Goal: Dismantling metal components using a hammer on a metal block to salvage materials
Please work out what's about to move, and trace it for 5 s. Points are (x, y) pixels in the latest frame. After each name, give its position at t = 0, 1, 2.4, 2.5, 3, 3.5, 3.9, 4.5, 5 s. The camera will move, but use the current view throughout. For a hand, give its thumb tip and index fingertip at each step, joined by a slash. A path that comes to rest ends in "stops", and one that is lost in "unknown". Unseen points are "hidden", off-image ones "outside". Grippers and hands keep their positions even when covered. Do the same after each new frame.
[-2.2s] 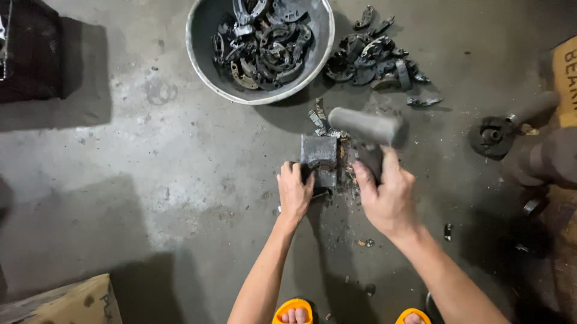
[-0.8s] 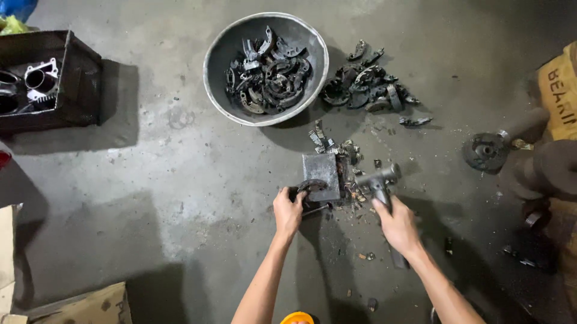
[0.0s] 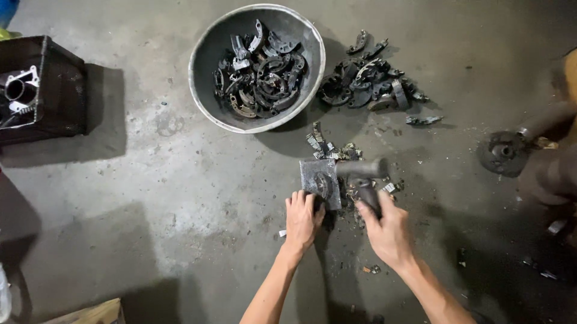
metal T-shaped hammer: (367, 191) (363, 189) (353, 179) (381, 187) (449, 202) (448, 207) (450, 206) (445, 205) (454, 202)
curved dark brake shoe: (321, 188) (313, 187) (311, 187) (312, 188) (314, 189) (320, 199) (323, 207) (304, 199) (320, 195)
left hand: (324, 208)/(316, 201) (318, 203)/(309, 205) (309, 197)/(300, 194) (308, 195)/(300, 192) (300, 197)/(310, 186) (311, 201)/(316, 190) (321, 212)/(320, 184) (306, 198)/(295, 189) (285, 206)/(287, 188)
right hand: (355, 203)/(360, 204) (351, 199)/(357, 204) (347, 192)/(358, 197) (374, 198)/(383, 204) (439, 217)/(455, 209) (439, 216)/(454, 217) (440, 216)/(457, 218) (436, 217)/(450, 210) (313, 203)/(326, 193)

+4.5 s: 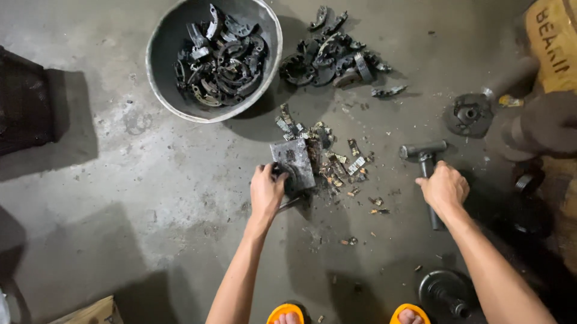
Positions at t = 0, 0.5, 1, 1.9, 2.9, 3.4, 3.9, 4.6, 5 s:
metal T-shaped hammer: (428, 168) (427, 163) (427, 163) (420, 162) (396, 156) (388, 150) (382, 143) (361, 117) (396, 144)
steel chisel: (288, 203) (288, 203) (288, 203) (282, 203) (324, 128) (320, 132) (319, 138) (310, 148) (304, 200)
curved dark brake shoe: (283, 176) (299, 171) stops
square metal block: (293, 165) (293, 165) (290, 171) (270, 172) stops
left hand: (288, 176)/(277, 168) (267, 186)/(267, 168) (287, 203)/(277, 150) (277, 219)/(278, 208) (309, 151)/(313, 147) (308, 155)/(315, 146) (307, 157)/(316, 144) (299, 163)/(312, 150) (302, 209)/(305, 208)
right hand: (423, 182)/(436, 174) (296, 180)/(307, 169) (334, 174)/(345, 165) (400, 168)/(414, 157) (379, 176)/(381, 184) (369, 171)/(373, 181) (367, 176)/(367, 157) (345, 155)/(340, 138) (390, 164)/(394, 143)

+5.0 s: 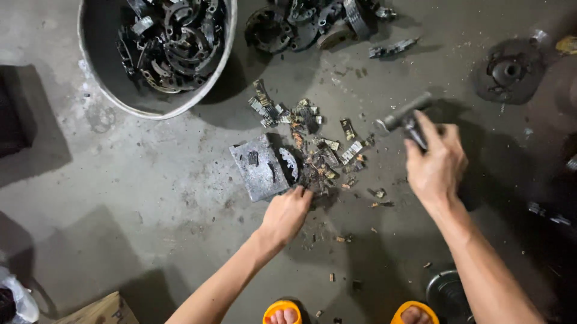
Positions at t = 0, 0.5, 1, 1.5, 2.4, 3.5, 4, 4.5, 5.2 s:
metal T-shaped hammer: (414, 130) (431, 138) (434, 137) (433, 139) (392, 216) (351, 209) (375, 209) (376, 192) (380, 165)
steel chisel: (302, 193) (301, 204) (301, 204) (299, 210) (287, 175) (307, 172) (302, 156) (313, 154) (307, 149)
curved dark brake shoe: (288, 164) (282, 172) (288, 157) (288, 194) stops
left hand: (302, 201)/(306, 199) (282, 166)/(279, 163) (286, 147)/(293, 147) (310, 205)/(309, 203) (298, 173)/(302, 167) (303, 173)/(319, 172) (302, 160)/(306, 159) (303, 152)/(318, 150) (298, 158)/(311, 151)
right hand: (409, 144)/(416, 118) (421, 148)/(431, 130) (421, 145)/(432, 127) (423, 149)/(438, 128) (375, 215)/(385, 228) (339, 207)/(340, 203) (359, 204)/(363, 217) (359, 186)/(361, 199) (363, 162)/(365, 173)

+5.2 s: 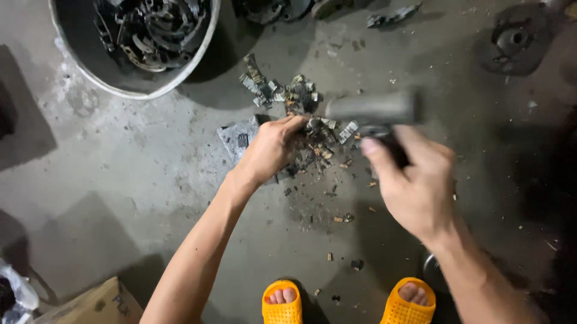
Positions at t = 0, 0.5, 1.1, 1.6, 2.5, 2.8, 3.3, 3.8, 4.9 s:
metal T-shaped hammer: (383, 140) (344, 151) (399, 137) (428, 139) (428, 139) (428, 134) (418, 133) (415, 159) (398, 165)
steel chisel: (305, 127) (297, 140) (257, 142) (234, 171) (259, 150) (285, 110) (301, 130) (315, 143) (312, 141)
curved dark brake shoe: (285, 171) (285, 171) (285, 171) (282, 141) (278, 144) stops
left hand: (295, 138)/(309, 130) (293, 151)/(309, 144) (265, 146)/(265, 141) (247, 172)/(246, 172) (272, 157)/(271, 150) (281, 120)/(292, 105) (302, 138)/(313, 135) (312, 151)/(319, 149) (313, 144)/(319, 145)
right hand: (364, 138)/(366, 150) (334, 154)/(335, 158) (390, 149)/(401, 118) (304, 152)/(304, 129) (357, 137)/(358, 125) (414, 140)/(434, 126) (414, 145)/(441, 124) (392, 160)/(406, 156) (378, 161)/(379, 180)

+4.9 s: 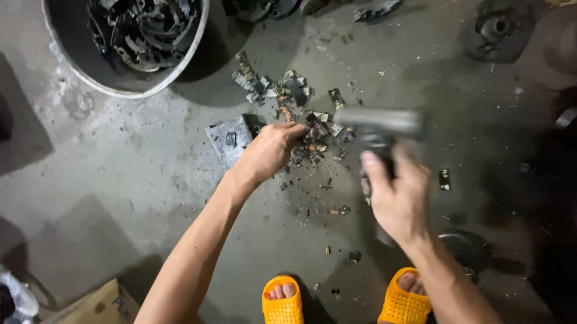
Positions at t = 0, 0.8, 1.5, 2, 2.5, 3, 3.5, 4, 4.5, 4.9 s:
metal T-shaped hammer: (380, 151) (422, 116) (430, 120) (435, 116) (434, 117) (432, 117) (431, 117) (427, 122) (378, 138) (371, 141)
steel chisel: (298, 136) (288, 186) (298, 193) (298, 193) (298, 193) (298, 193) (307, 185) (259, 107) (277, 109) (276, 109)
curved dark brake shoe: (265, 139) (265, 139) (249, 152) (265, 162) (279, 150) (272, 152) stops
square metal block: (232, 144) (232, 144) (232, 144) (232, 144) (232, 144) (242, 156) (249, 157) stops
left hand: (300, 139)/(306, 140) (282, 175)/(281, 165) (243, 153)/(245, 136) (263, 162)/(268, 138) (279, 159)/(282, 157) (247, 160)/(225, 151) (306, 186)/(305, 184) (265, 127)/(266, 101) (278, 121)/(285, 110) (278, 120)/(281, 111)
right hand: (361, 150)/(363, 169) (410, 130)/(428, 113) (420, 127)/(436, 116) (424, 125)/(441, 116) (423, 125)/(440, 115) (421, 125)/(438, 114) (419, 127)/(437, 117) (415, 135)/(429, 119) (363, 139)/(362, 148) (354, 144)/(354, 148)

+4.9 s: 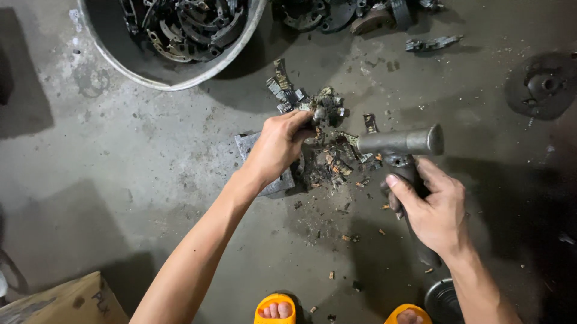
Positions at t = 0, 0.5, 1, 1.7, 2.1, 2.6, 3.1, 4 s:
metal T-shaped hammer: (404, 171) (397, 174) (358, 128) (413, 118) (430, 129) stops
steel chisel: (311, 121) (311, 121) (307, 127) (292, 158) (318, 177) (323, 209) (317, 190) (313, 198)
curved dark brake shoe: (300, 164) (300, 164) (300, 164) (300, 164) (300, 164) (355, 219) (411, 186) hidden
left hand: (311, 132)/(317, 124) (312, 133)/(316, 126) (305, 141)/(319, 118) (301, 163)/(304, 149) (316, 195)/(311, 189) (327, 232)/(334, 211) (318, 226)/(315, 219) (357, 60)/(366, 14)
right hand: (391, 174)/(391, 178) (384, 175)/(383, 179) (354, 140)/(350, 117) (399, 126)/(413, 81) (356, 207)/(359, 185) (374, 221)/(363, 210) (400, 189)/(411, 174) (433, 152)/(439, 141)

